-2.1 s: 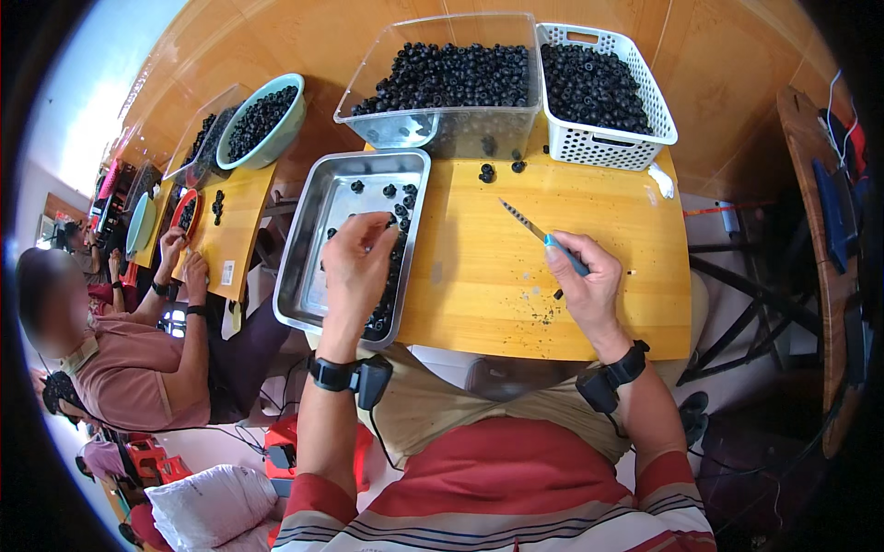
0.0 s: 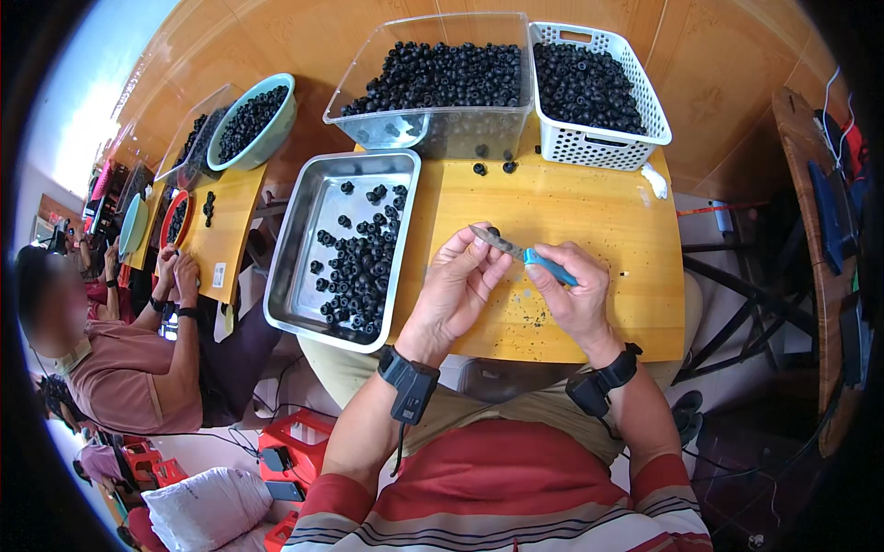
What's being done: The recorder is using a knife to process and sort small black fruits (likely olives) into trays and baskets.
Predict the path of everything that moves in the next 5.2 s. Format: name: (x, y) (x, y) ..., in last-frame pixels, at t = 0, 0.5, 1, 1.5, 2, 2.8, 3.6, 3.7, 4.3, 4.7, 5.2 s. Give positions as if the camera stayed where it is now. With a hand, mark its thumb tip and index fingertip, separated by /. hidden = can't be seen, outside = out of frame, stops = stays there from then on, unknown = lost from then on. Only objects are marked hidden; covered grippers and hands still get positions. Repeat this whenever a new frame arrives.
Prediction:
knife with turquoise handle: (528, 255) (537, 245) (539, 242) (538, 241) (546, 234) (552, 230) (547, 234) (542, 239) (530, 254) stops
small black fruit: (492, 233) (488, 246) (454, 255) (379, 233) hidden hidden hidden hidden hidden hidden hidden
small black fruit: (479, 168) (479, 168) (479, 168) (479, 168) (481, 171) (485, 187) (487, 229) (487, 228) (490, 229) (489, 232) (488, 236)
left hand: (479, 242)/(487, 227) (476, 250)/(483, 236) (441, 259)/(448, 243) (374, 244)/(370, 234) (478, 182)/(481, 162) (480, 196)/(481, 187) (474, 227)/(480, 221) (471, 228)/(479, 222) (475, 237)/(483, 230) (471, 239)/(482, 231) (472, 244)/(483, 232)
right hand: (529, 269)/(538, 249) (533, 262)/(541, 244) (539, 253)/(544, 241) (540, 251)/(543, 242) (548, 242)/(550, 234) (554, 242)/(554, 231) (550, 243)/(550, 234) (545, 248)/(548, 237) (530, 266)/(535, 249) stops

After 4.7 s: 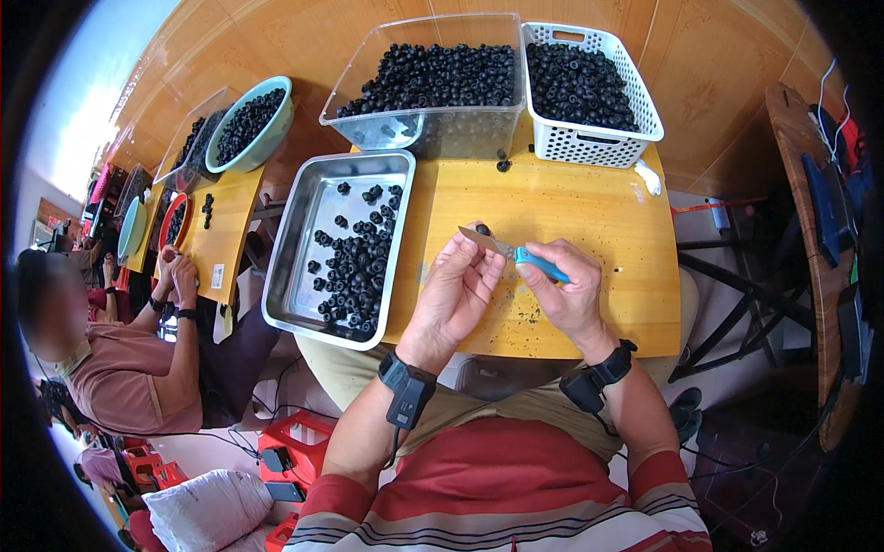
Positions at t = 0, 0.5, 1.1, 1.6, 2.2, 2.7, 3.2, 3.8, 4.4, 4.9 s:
knife with turquoise handle: (519, 254) (521, 254) (529, 237) (529, 237) (555, 225) (544, 218) (543, 217) (553, 218) (543, 228) (522, 249)
small black fruit: (482, 229) (480, 233) (452, 253) (363, 231) hidden hidden hidden hidden hidden hidden
small black fruit: (503, 166) (503, 166) (503, 166) (503, 166) (503, 166) (491, 161) (491, 164) (490, 196) (485, 230) (486, 230)
left hand: (466, 237)/(476, 229) (466, 241)/(477, 230) (440, 253)/(452, 244) (364, 241)/(359, 233) (499, 180)/(488, 165) (490, 168)/(481, 161) (492, 167)/(485, 159) (489, 201)/(487, 194) (469, 231)/(476, 227) (471, 239)/(479, 235)
right hand: (519, 267)/(527, 247) (520, 268)/(528, 247) (531, 249)/(536, 237) (532, 249)/(535, 237) (558, 235)/(556, 225) (548, 227)/(546, 222) (547, 227)/(547, 221) (556, 227)/(551, 222) (546, 239)/(548, 229) (523, 262)/(530, 245)

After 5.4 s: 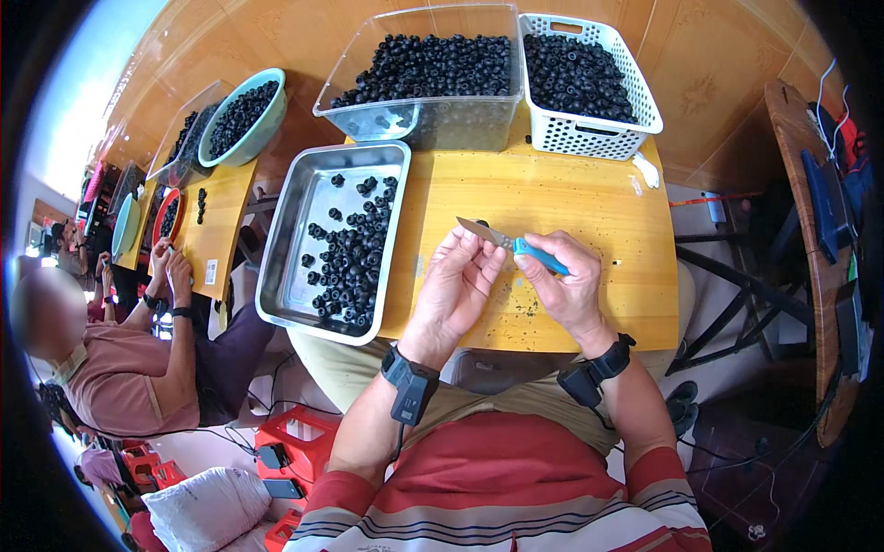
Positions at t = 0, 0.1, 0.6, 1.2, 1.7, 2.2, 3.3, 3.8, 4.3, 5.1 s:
rectangular steel tray: (331, 237) (331, 237) (331, 237) (331, 237) (331, 237) (345, 249) (464, 240) (667, 59) (689, 24) (662, 5)
small black fruit: (482, 224) (481, 226) (480, 242) (364, 231) hidden hidden hidden hidden hidden hidden
batch of small black fruits: (351, 264) (351, 264) (351, 264) (351, 264) (351, 264) (356, 277) (469, 307) (644, 88) (664, 47) (597, 39)
left hand: (469, 232)/(475, 230) (469, 233)/(475, 231) (467, 243)/(476, 237) (367, 239)/(361, 227) (327, 305)/(294, 288) (305, 317)/(265, 304) (314, 335)/(294, 291) (374, 307)/(356, 284) (402, 301)/(388, 282) (412, 305)/(399, 289)
right hand: (519, 258)/(526, 239) (519, 259)/(526, 240) (526, 244)/(530, 232) (526, 250)/(528, 230) (526, 255)/(525, 239) (506, 256)/(513, 238) (630, 232)/(614, 203) (783, 147)/(779, 132) (778, 80)/(773, 71) (748, 60)/(746, 40)

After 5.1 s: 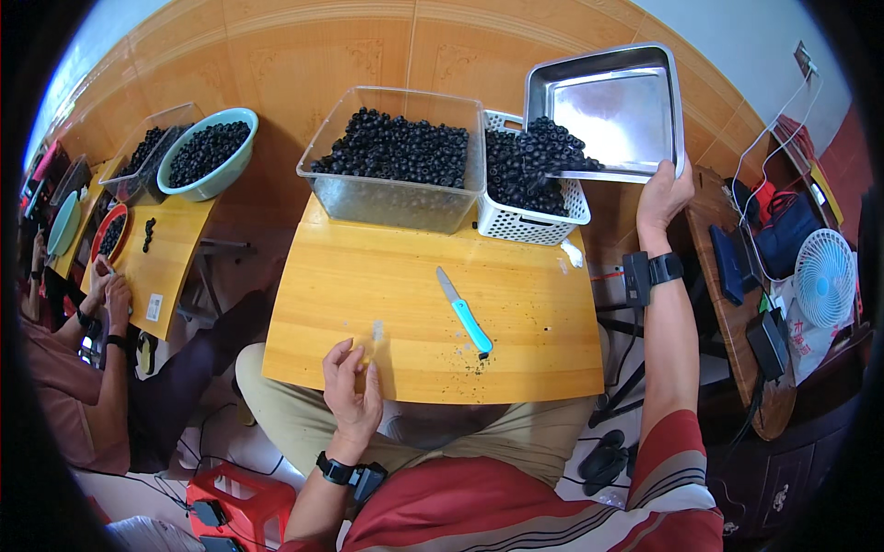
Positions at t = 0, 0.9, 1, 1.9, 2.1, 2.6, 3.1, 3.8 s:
rectangular steel tray: (606, 116) (616, 110) (615, 109) (619, 104) (598, 115) (383, 331) (371, 250) (454, 74)
batch of small black fruits: (552, 149) (532, 168) (532, 168) (532, 168) hidden hidden hidden hidden
left hand: (371, 365)/(361, 350) (375, 369)/(365, 354) (375, 370)/(365, 354) (375, 372)/(369, 357) (375, 371)/(366, 356) (299, 393)/(292, 373) (261, 336)/(254, 307) (353, 186)/(343, 165)
right hand: (670, 163)/(671, 146) (673, 161)/(680, 136) (674, 161)/(681, 135) (684, 169)/(692, 144) (692, 186)/(693, 176) (501, 315)/(488, 302) (517, 251)/(511, 233) (518, 119)/(528, 95)

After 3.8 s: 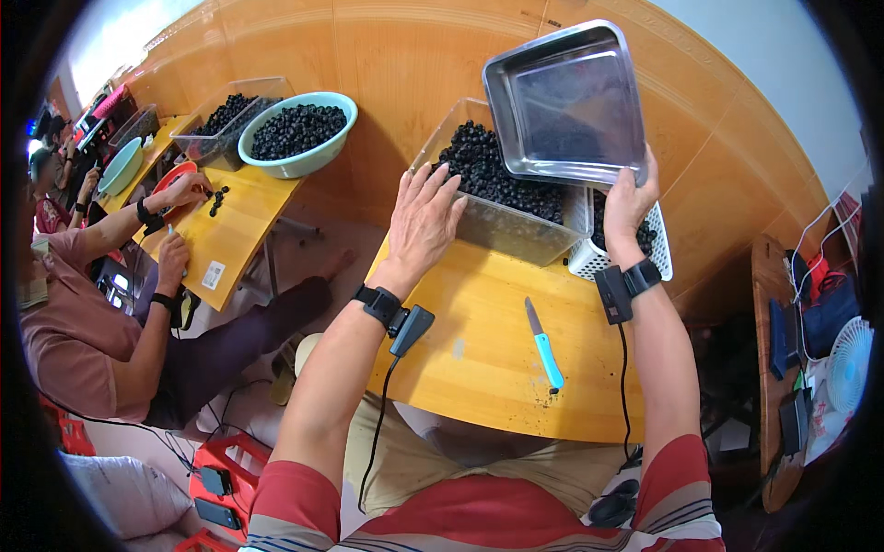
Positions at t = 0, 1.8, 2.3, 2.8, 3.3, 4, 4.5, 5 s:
knife with turquoise handle: (541, 341) (541, 341) (541, 341) (550, 344) (562, 352) hidden hidden hidden
rectangular steel tray: (568, 108) (563, 160) (564, 157) (597, 174) (614, 235) (601, 345) (598, 386) (604, 397)
batch of small black fruits: hidden (487, 175) (498, 163) (526, 159) (539, 232) (526, 349) (523, 364) (530, 353)
left hand: (461, 203)/(455, 180) (459, 203)/(452, 175) (462, 208)/(451, 173) (537, 337)/(543, 305) (566, 374)/(568, 349) (483, 353)/(480, 323) (470, 347)/(479, 322) (484, 318)/(500, 308)
right hand: (628, 169)/(639, 146) (610, 208)/(613, 197) (612, 211)/(615, 203) (649, 232)/(647, 227) (676, 318)/(671, 307) (646, 424)/(642, 415) (701, 424)/(691, 403) (733, 411)/(716, 385)

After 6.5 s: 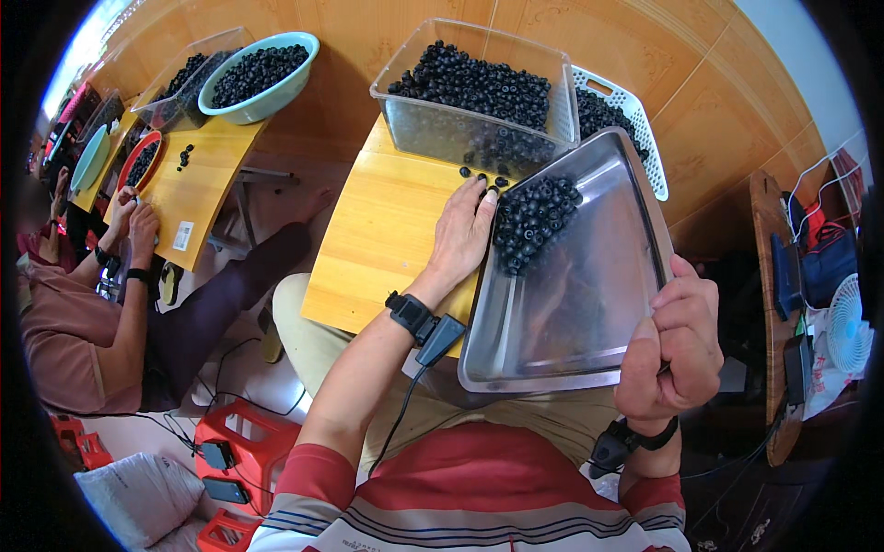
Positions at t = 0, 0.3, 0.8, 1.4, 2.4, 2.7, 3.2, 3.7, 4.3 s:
rectangular steel tray: (570, 269) (568, 270) (560, 274) (545, 270) (517, 247) (512, 245) (505, 235) (502, 230) (502, 227)
batch of small black fruits: (530, 221) (531, 221) (536, 219) (515, 230) (499, 218) (493, 220) (486, 218) (474, 222) (474, 222)
right hand: (646, 328)/(654, 354) (637, 340)/(643, 364) (596, 359)/(607, 382) (543, 383)/(558, 392) (515, 396)/(529, 393) (530, 401)/(533, 388) (521, 385)/(533, 380) (544, 392)/(536, 375) (549, 392)/(546, 374)

